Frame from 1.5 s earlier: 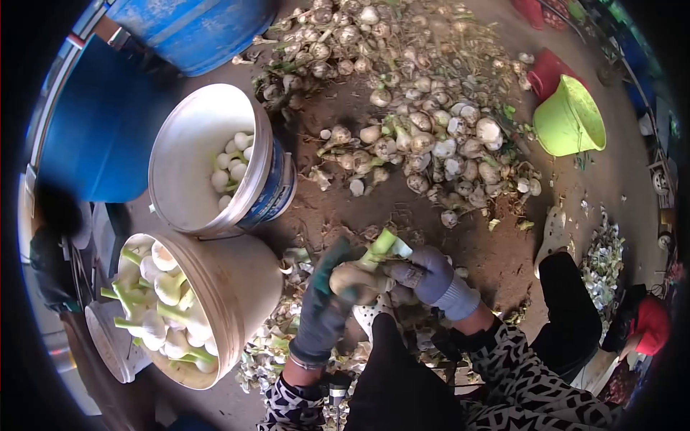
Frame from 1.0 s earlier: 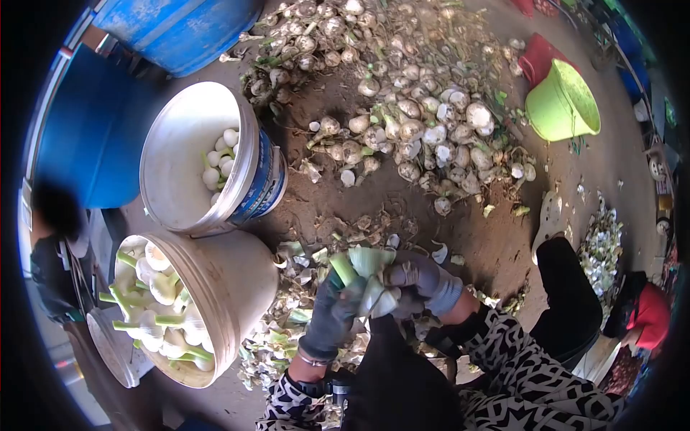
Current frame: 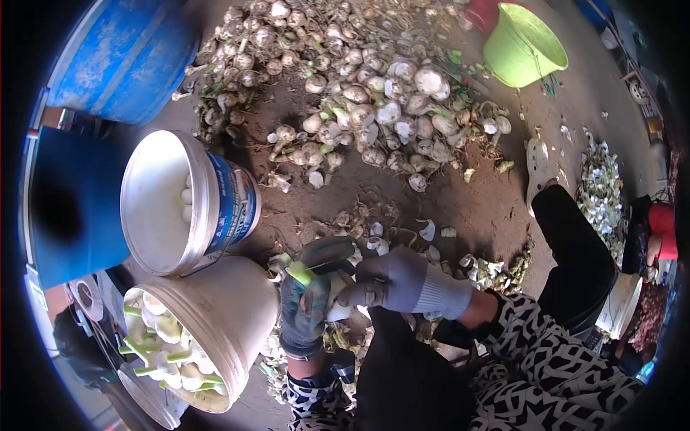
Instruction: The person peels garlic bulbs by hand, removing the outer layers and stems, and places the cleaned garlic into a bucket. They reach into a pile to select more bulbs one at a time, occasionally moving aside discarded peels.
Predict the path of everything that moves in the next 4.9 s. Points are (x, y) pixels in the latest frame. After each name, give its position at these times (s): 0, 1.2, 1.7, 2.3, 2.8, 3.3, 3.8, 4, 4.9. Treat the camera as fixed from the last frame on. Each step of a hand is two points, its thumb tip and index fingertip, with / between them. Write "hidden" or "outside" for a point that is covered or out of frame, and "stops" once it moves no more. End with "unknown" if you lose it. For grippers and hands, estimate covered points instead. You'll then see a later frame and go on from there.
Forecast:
garlic bulb: (334, 295) (321, 268) hidden hidden hidden hidden hidden hidden hidden
garlic bulb: (418, 182) (418, 182) (418, 182) (353, 257) (350, 261) (361, 288) (346, 269) (319, 266) (334, 249)
left hand: (326, 287)/(344, 251) (285, 260)/(309, 233) (144, 380)/(125, 373) (367, 274)/(325, 235) (349, 272)/(329, 243) (336, 247)/(359, 254) (332, 269)/(343, 255) (290, 260)/(305, 248) (314, 252)/(325, 229)
right hand: (350, 300)/(358, 288) (348, 295)/(346, 273) (421, 204)/(424, 185) (376, 250)/(372, 228) (364, 263)/(360, 250) (364, 304)/(351, 308) (375, 263)/(354, 263) (434, 284)/(418, 253) (356, 238)/(360, 228)

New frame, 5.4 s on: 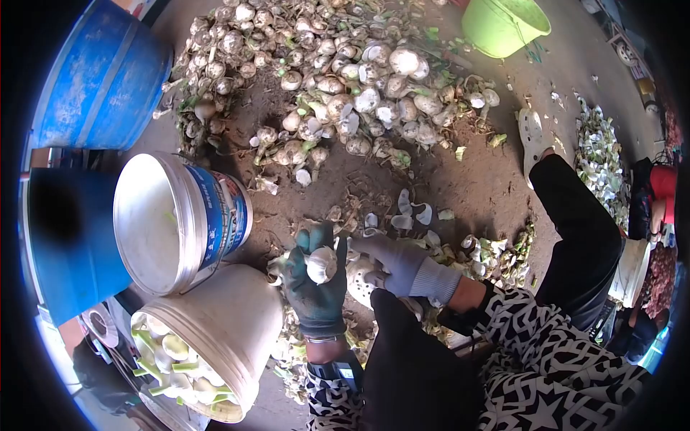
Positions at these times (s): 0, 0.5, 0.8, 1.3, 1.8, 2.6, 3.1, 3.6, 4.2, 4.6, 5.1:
garlic bulb: (321, 265) (316, 266) (316, 261) (320, 246) (241, 258) hidden hidden hidden hidden hidden hidden
garlic bulb: (382, 148) (382, 148) (382, 148) (382, 148) (382, 148) (373, 222) (366, 248) (340, 261) (171, 263) hidden hidden
garlic bulb: (400, 159) (400, 159) (400, 159) (400, 159) (400, 159) (400, 159) (400, 159) (400, 159) (400, 159) (357, 205) (354, 236)
left hand: (290, 257)/(301, 235) (301, 256)/(312, 238) (293, 250)/(307, 233) (298, 239)/(303, 227) (228, 267)/(238, 233) (388, 235)/(351, 201) (346, 233)/(357, 220) (318, 245)/(336, 239) (161, 277)/(180, 221) (352, 244)/(320, 202) (366, 252)/(333, 220)
right hand: (372, 279)/(357, 248) (348, 268)/(345, 268) (342, 264)/(338, 245) (355, 264)/(359, 263) (381, 228)/(377, 219) (377, 206)/(372, 204) (375, 253)/(375, 258) (398, 227)/(381, 241) (420, 247)/(424, 219) (372, 192)/(368, 186) (364, 223)/(360, 220)

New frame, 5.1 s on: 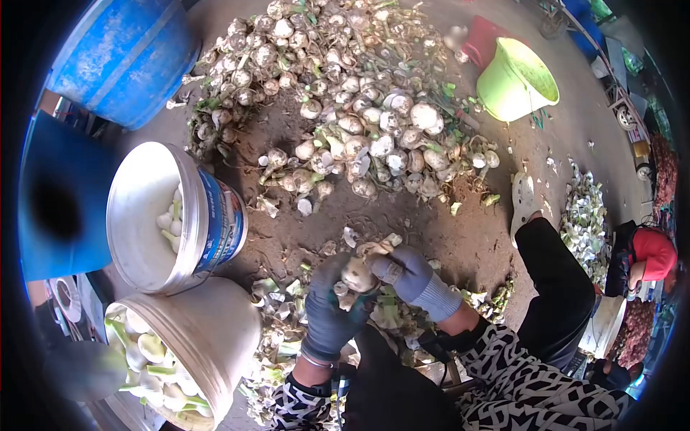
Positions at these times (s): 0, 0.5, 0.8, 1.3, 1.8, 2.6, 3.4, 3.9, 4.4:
garlic bulb: (358, 274) (347, 288) (331, 285) (311, 267) (133, 232) hidden hidden hidden hidden
garlic bulb: (363, 187) (363, 187) (363, 187) (363, 187) (363, 187) (358, 276) (344, 300) (324, 286) (309, 279)
left hand: (370, 290)/(346, 257) (322, 272)/(323, 263) (331, 287)/(334, 277) (282, 272)/(300, 244) (187, 266)/(212, 225) (367, 285)/(349, 257) (342, 287)/(326, 267) (308, 286)/(319, 268) (275, 286)/(296, 264)
right hand: (371, 263)/(366, 259) (361, 275)/(357, 286) (351, 275)/(339, 282) (437, 292)/(406, 296) (384, 238)/(393, 213) (365, 261)/(365, 247) (374, 286)/(352, 291) (407, 319)/(412, 291) (388, 313)/(389, 307)

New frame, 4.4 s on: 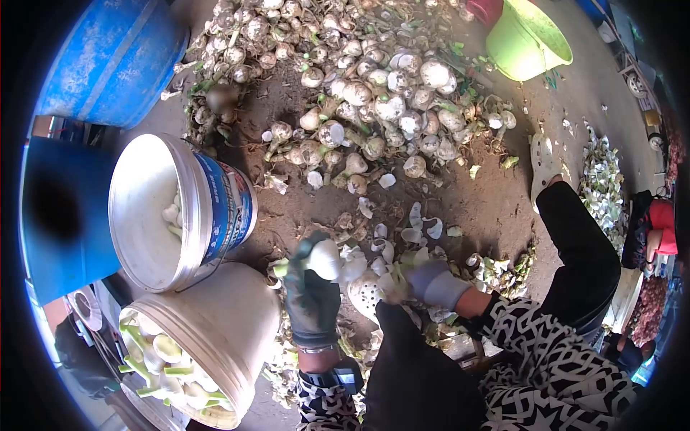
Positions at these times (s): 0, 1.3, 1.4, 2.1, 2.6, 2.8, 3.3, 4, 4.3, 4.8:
garlic bulb: (414, 166) (347, 266) (345, 276) (362, 299) (344, 298) (310, 289) (334, 305) (356, 300) (319, 296) hidden
left hand: (287, 271)/(309, 244) (373, 281)/(340, 239) (371, 285)/(334, 251) (346, 272)/(344, 258) (339, 289)/(344, 273) (274, 270)/(291, 267) (296, 275)/(329, 284) (339, 273)/(358, 281) (281, 262)/(312, 268) (188, 411)/(182, 380)
right hand: (410, 287)/(411, 281) (378, 256)/(371, 238) (385, 252)/(381, 231) (380, 293)/(380, 305) (415, 280)/(388, 293) (459, 280)/(433, 282) (356, 295)/(376, 304) (368, 289)/(373, 301) (399, 310)/(400, 314) (399, 231)/(401, 225)

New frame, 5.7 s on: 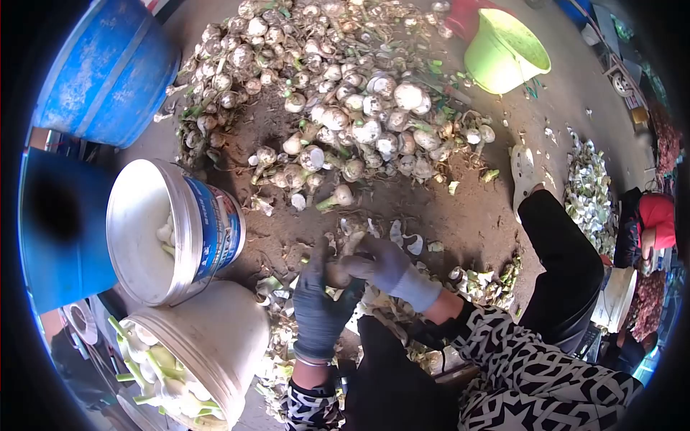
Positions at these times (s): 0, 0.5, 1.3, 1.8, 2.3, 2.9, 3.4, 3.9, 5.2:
garlic bulb: (339, 272) (330, 289) (297, 273) (292, 268) hidden hidden hidden hidden hidden
garlic bulb: (343, 195) (343, 195) (343, 195) (343, 195) (332, 234) (317, 285) (317, 296) (278, 297) hidden
garlic bulb: (353, 169) (353, 169) (353, 169) (353, 169) (353, 169) (353, 169) (353, 169) (353, 169) (335, 279)
left hand: (359, 282)/(322, 244) (337, 274)/(330, 257) (264, 269)/(280, 249) (260, 279)/(272, 258) (163, 395)/(127, 392) (320, 314)/(277, 281) (293, 304)/(293, 285) (239, 289)/(253, 270) (334, 310)/(282, 284)
right hand: (342, 266)/(345, 255) (355, 291)/(357, 300) (448, 331)/(429, 335) (302, 271)/(297, 254) (335, 198)/(331, 192) (320, 269)/(311, 273) (320, 303)/(317, 312) (458, 290)/(438, 310) (304, 295)/(313, 283)

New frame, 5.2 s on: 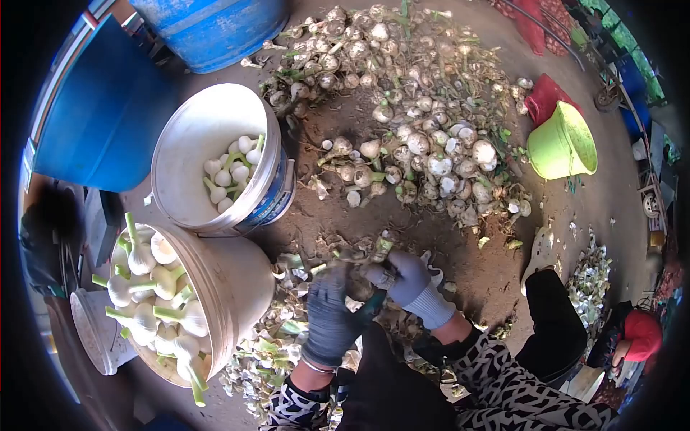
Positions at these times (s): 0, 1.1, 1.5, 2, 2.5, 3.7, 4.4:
garlic bulb: (359, 280) (355, 307) (348, 309) (300, 285) (328, 284) hidden hidden
garlic bulb: (406, 192) (406, 192) (406, 192) (406, 192) (406, 192) (395, 188) (352, 275)
left hand: (377, 299)/(350, 257) (369, 288)/(368, 275) (356, 292)/(361, 273) (288, 253)/(311, 255) (338, 258)/(343, 261) (167, 327)/(140, 322) (373, 290)/(344, 250)
right hand: (365, 274)/(373, 268) (382, 301)/(382, 311) (378, 296)/(368, 311) (465, 339)/(437, 320) (369, 289)/(359, 265) (388, 203)/(388, 183) (367, 266)/(359, 255)

